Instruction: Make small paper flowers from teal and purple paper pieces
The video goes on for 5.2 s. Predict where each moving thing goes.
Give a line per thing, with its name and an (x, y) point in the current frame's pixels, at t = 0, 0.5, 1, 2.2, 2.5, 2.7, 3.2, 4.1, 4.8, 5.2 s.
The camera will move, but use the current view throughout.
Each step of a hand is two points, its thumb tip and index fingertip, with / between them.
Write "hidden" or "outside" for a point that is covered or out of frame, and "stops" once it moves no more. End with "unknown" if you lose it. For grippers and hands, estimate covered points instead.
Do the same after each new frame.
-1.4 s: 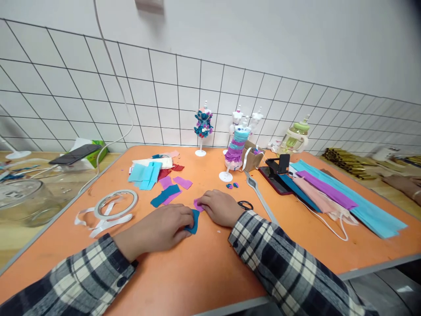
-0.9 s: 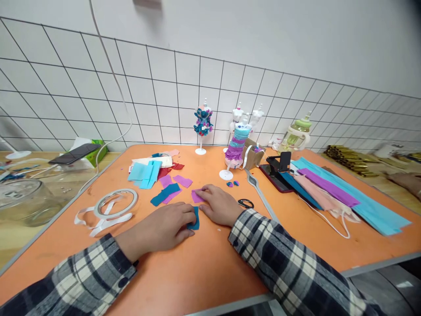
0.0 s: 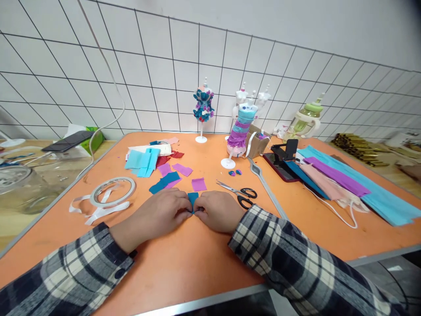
small teal paper piece: (193, 200) (192, 199) (192, 201) (192, 202) (193, 205) (193, 203) (194, 206) (193, 206) (193, 205) (197, 210)
right hand: (195, 211)/(196, 213) (196, 209)/(196, 212) (195, 208)/(197, 211) (196, 206)/(197, 210) (198, 206)/(197, 208) (197, 206)/(197, 210) (197, 207)/(196, 209) (197, 206)/(197, 208) (197, 205)/(197, 209) (200, 196)/(197, 198)

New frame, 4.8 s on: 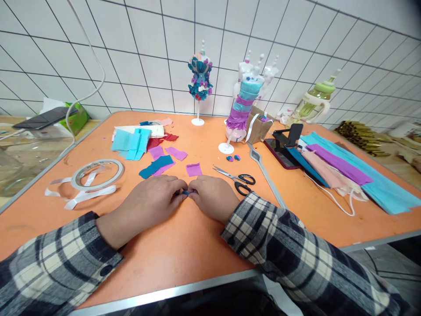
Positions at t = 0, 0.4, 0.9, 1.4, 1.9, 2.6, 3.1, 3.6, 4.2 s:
small purple paper piece: (193, 169) (193, 169) (186, 179) (189, 186) stops
right hand: (190, 191)/(191, 195) (193, 182)/(191, 184) (192, 184)/(184, 179) (189, 193)/(181, 187) (190, 190)/(189, 193) stops

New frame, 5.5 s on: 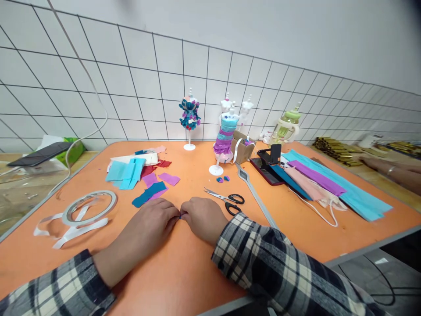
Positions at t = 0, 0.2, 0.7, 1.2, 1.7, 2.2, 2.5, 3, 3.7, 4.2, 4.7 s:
small teal paper piece: hidden hidden hidden (180, 221) (180, 221) (182, 224) (181, 224) (181, 225) (177, 204) (179, 204) (182, 208)
small purple paper piece: (182, 214) (180, 214) (182, 216) (176, 217) (181, 218) (184, 222) (184, 222) (183, 223) (180, 200) (181, 201) (184, 204)
black-handled scissors: (226, 198) (226, 198) (226, 198) (226, 198) (226, 198) (226, 200) (225, 197) (243, 206) (264, 207) stops
left hand: (174, 216)/(178, 222) (176, 214)/(180, 218) (175, 216)/(178, 220) (177, 217)/(179, 218) (173, 217)/(177, 222) (173, 220)/(178, 226) (174, 220)/(177, 227) (174, 221)/(176, 228) (174, 205)/(175, 211) (176, 207)/(176, 213) (177, 210)/(180, 214)
right hand: (184, 214)/(184, 215) (185, 214)/(185, 215) (183, 214)/(185, 215) (181, 216)/(183, 217) (190, 212)/(188, 210) (237, 196)/(233, 197) (238, 194)/(236, 198) (257, 213)/(257, 221) (188, 215)/(192, 210) (169, 216)/(188, 203) (169, 217)/(182, 208)

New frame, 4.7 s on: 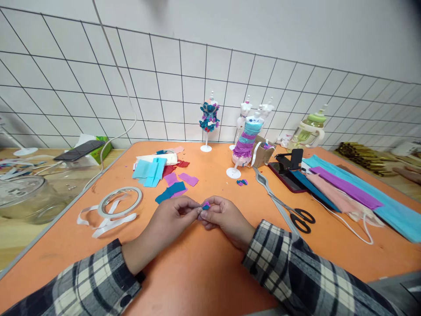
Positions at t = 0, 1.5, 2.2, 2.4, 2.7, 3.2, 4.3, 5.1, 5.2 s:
small teal paper piece: (205, 208) (207, 203) (202, 203) (204, 206) (202, 220) (201, 248) (201, 220) hidden hidden
small purple paper piece: (207, 205) (209, 200) (204, 199) (207, 202) (206, 218) (204, 244) (204, 217) hidden hidden
left hand: (200, 209)/(202, 214) (203, 207)/(205, 213) (200, 203)/(199, 208) (203, 207)/(199, 214) (204, 222)/(194, 231) (199, 242)/(191, 250) (205, 223)/(201, 229) (208, 221)/(198, 232) (207, 221)/(196, 233)
right hand: (196, 216)/(204, 208) (200, 206)/(207, 202) (198, 211)/(204, 209) (198, 213)/(203, 212) (200, 222)/(202, 221) (197, 233)/(196, 239) (199, 224)/(199, 217) (203, 218)/(202, 215) (204, 218)/(203, 219)

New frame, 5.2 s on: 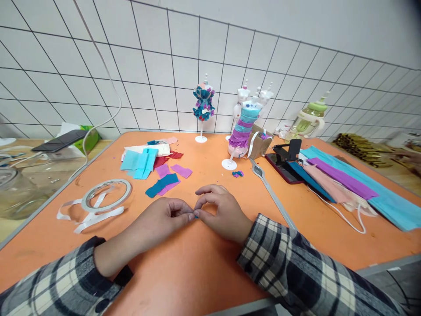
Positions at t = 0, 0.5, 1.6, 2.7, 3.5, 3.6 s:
small teal paper piece: hidden hidden (195, 213) (202, 205) stops
left hand: (199, 215)/(188, 226) (196, 210)/(191, 216) (199, 207)/(197, 214) (195, 207)/(195, 211) (196, 208)/(195, 213) (196, 207)/(195, 214)
right hand: (196, 212)/(195, 212) (197, 209)/(193, 215) (197, 208)/(197, 210) (199, 218)/(195, 204) (199, 216)/(192, 198) (201, 214)/(195, 205)

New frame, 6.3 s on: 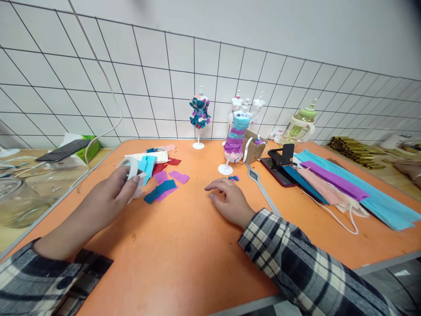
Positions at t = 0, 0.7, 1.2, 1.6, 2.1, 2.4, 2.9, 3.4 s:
white tape roll: hidden (182, 207) (186, 216) (180, 211) (182, 221) (183, 221) (182, 218) (178, 204)
right hand: (211, 195)/(205, 191) (190, 221)/(188, 216) (188, 223)/(186, 224) (196, 220)/(191, 222) (194, 219)/(194, 222) (193, 222)/(192, 227) (200, 219)/(200, 221) (203, 198)/(206, 213)

